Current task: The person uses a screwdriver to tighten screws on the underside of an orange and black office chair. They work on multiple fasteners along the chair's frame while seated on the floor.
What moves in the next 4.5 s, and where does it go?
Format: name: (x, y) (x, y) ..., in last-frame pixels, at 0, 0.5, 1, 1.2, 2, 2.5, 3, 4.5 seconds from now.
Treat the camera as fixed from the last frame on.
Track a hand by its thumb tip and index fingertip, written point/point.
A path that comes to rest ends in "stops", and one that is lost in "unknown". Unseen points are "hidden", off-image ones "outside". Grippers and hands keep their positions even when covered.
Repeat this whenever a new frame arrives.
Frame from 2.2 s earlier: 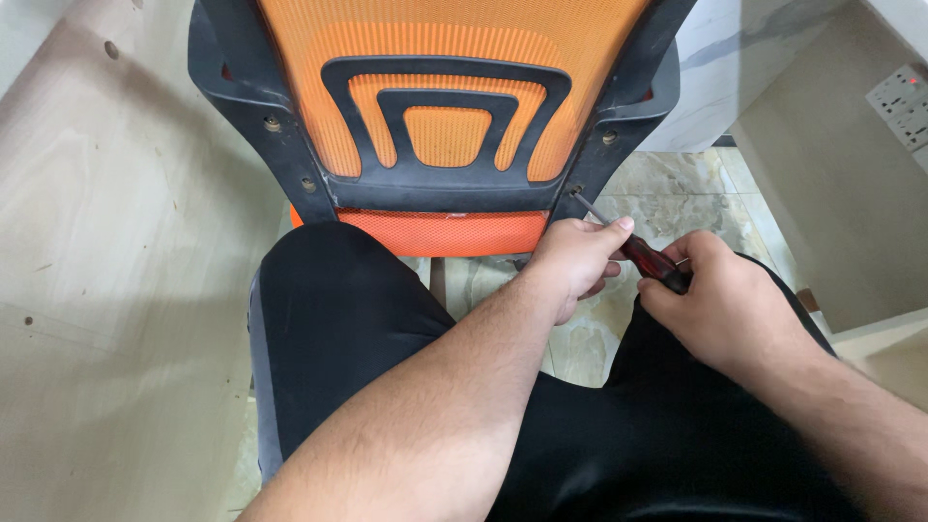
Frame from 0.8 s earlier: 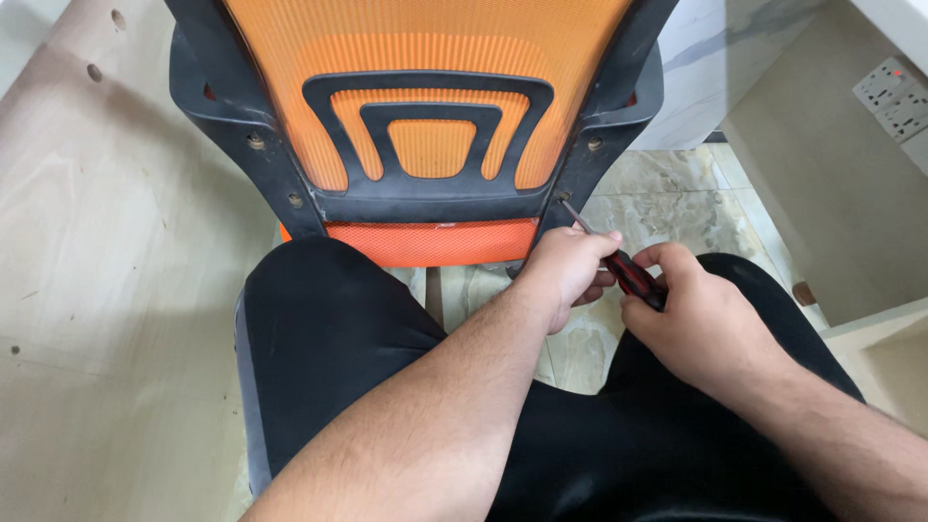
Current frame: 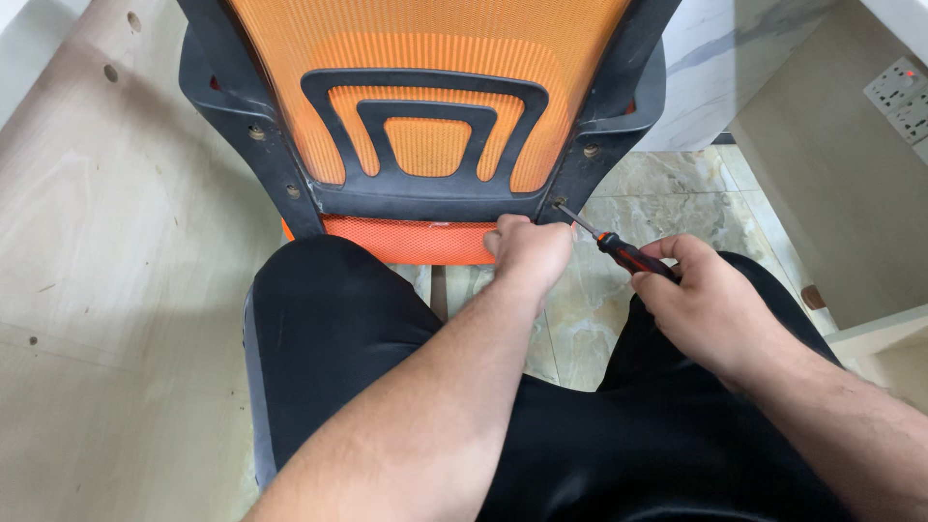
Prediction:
red and black screwdriver: (618, 249) (617, 257) (608, 261) (612, 263) (616, 268) (621, 265) stops
left hand: (568, 233)/(522, 223) (568, 239)/(539, 226) (603, 229)/(608, 252) (605, 231)/(605, 254) (624, 229)/(609, 261) (622, 232)/(609, 257) (617, 227)/(612, 254) (620, 235)/(616, 252)
right hand: (634, 279)/(646, 264) (635, 299)/(657, 270) (627, 278)/(635, 288) (633, 298)/(658, 294) (633, 308)/(660, 274) (637, 304)/(660, 272) (631, 289)/(652, 286) (632, 298)/(653, 286)

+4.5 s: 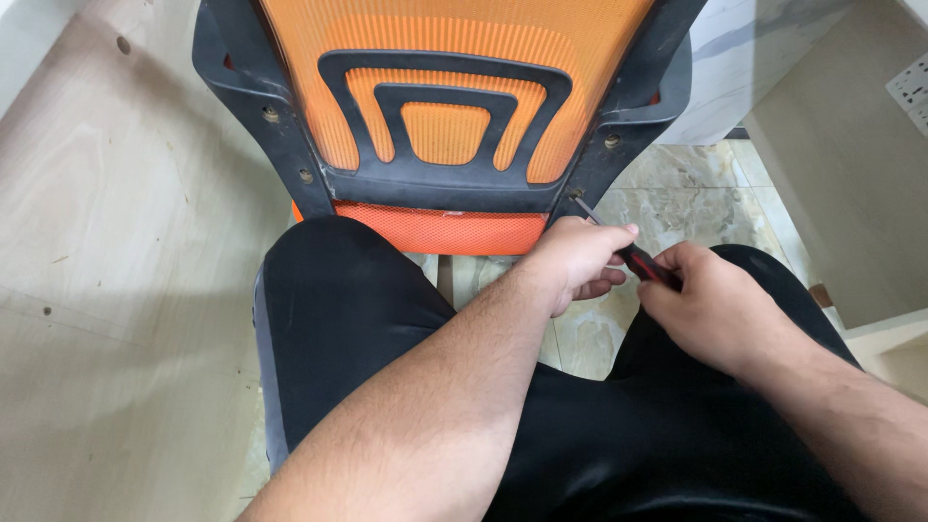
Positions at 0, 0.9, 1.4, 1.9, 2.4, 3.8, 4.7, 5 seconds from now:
red and black screwdriver: (634, 257) (638, 255) (639, 257) (635, 256) (637, 261) (667, 224) (659, 236) (649, 242)
left hand: (632, 230)/(626, 247) (634, 226)/(625, 244) (639, 227)/(623, 244) (633, 222)/(621, 250) (634, 238)/(599, 268) (657, 197)/(662, 209) (665, 206)/(655, 235) (664, 213)/(648, 242)
right hand: (642, 293)/(663, 282) (658, 298)/(682, 273) (656, 298)/(679, 273) (660, 295)/(672, 286) (648, 286)/(641, 291) (677, 238)/(668, 236) (667, 259)/(661, 267) (658, 262)/(647, 278)

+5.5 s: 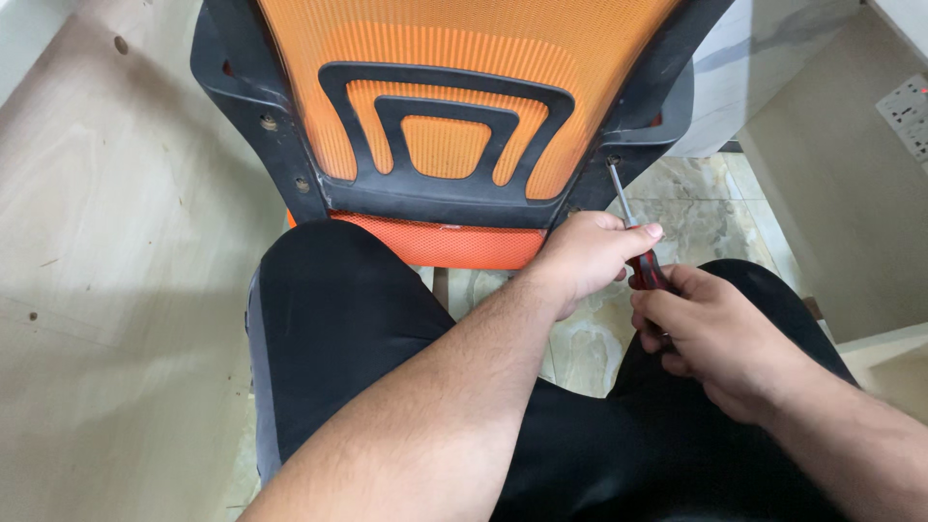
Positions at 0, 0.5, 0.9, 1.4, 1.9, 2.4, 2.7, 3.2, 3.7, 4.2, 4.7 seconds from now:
left hand: (663, 226)/(649, 257) (658, 220)/(636, 246) (655, 222)/(642, 250) (649, 218)/(635, 244) (657, 225)/(644, 254) (656, 221)/(646, 258) (651, 221)/(651, 252) (658, 223)/(652, 251) (653, 224)/(649, 248) (658, 219)/(653, 248) (657, 207)/(647, 250)
right hand: (637, 294)/(636, 302) (634, 294)/(636, 304) (655, 281)/(647, 302) (667, 273)/(638, 288) (653, 278)/(647, 296) (642, 286)/(639, 308) (646, 255)/(629, 280) (661, 255)/(627, 275) (665, 259)/(629, 273) (668, 261)/(639, 270) (673, 245)/(639, 256)

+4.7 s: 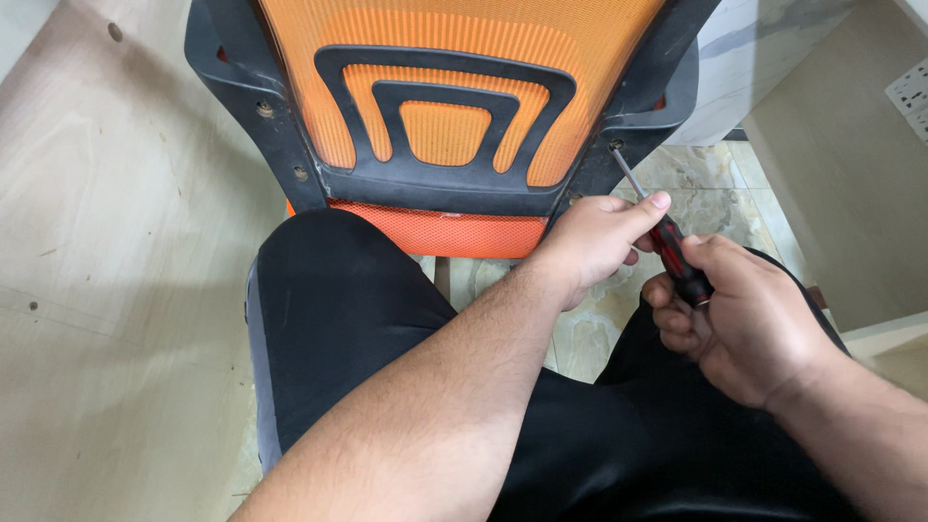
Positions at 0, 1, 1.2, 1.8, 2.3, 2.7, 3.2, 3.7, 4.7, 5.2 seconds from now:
right hand: (683, 233)/(648, 244) (669, 249)/(657, 245) (649, 289)/(680, 254) (664, 262)/(667, 263) (662, 257)/(650, 262) (678, 246)/(641, 259) (674, 250)/(641, 261) (659, 254)/(649, 272) (674, 246)/(642, 265) (680, 262)/(658, 288)

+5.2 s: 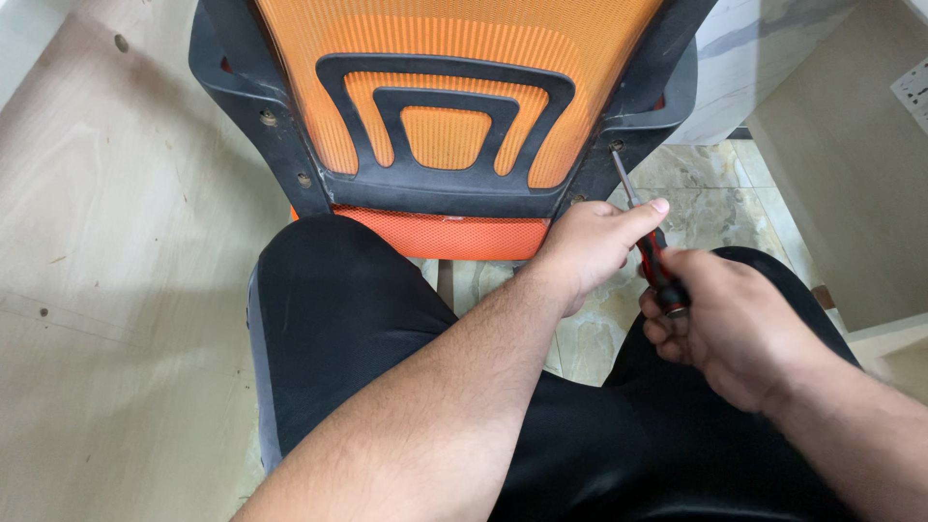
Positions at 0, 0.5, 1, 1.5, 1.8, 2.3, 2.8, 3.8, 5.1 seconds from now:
right hand: (681, 264)/(660, 290) (658, 270)/(655, 285) (645, 274)/(653, 281) (666, 272)/(666, 285) (686, 261)/(658, 281) (671, 257)/(654, 280) (656, 270)/(653, 268) (661, 275)/(660, 279) (668, 241)/(637, 255)

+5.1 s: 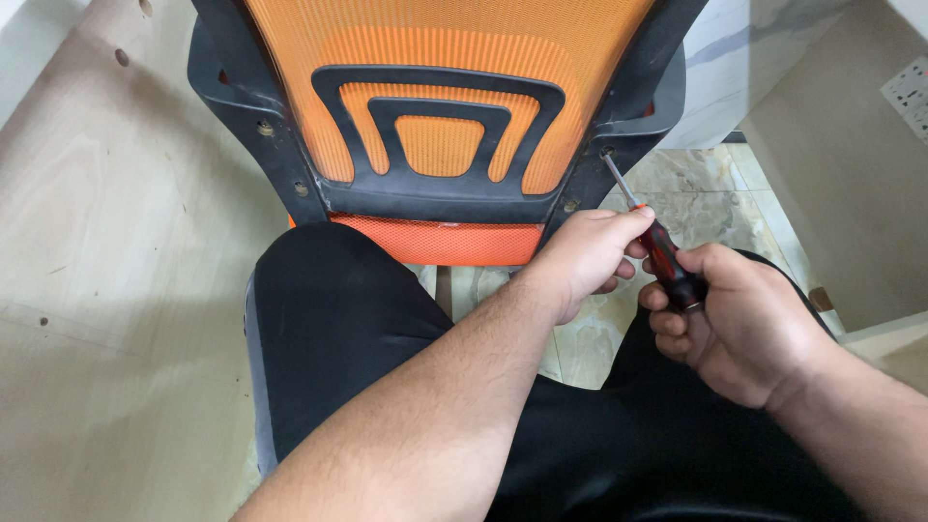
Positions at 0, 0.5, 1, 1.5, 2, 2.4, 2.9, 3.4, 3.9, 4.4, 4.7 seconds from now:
left hand: (654, 209)/(658, 243) (654, 208)/(654, 246) (665, 216)/(654, 252) (652, 202)/(651, 244) (645, 209)/(641, 245) (662, 209)/(634, 243) (663, 212)/(640, 253) (667, 215)/(642, 253) (668, 213)/(646, 251) (657, 204)/(640, 253) (669, 213)/(648, 254)
right hand: (668, 244)/(637, 258) (670, 248)/(641, 271) (677, 254)/(642, 273) (695, 262)/(669, 268) (683, 265)/(658, 290) (659, 277)/(659, 299) (664, 272)/(656, 296) (662, 270)/(653, 292) (678, 276)/(662, 297) (678, 265)/(659, 288) (652, 273)/(652, 291)

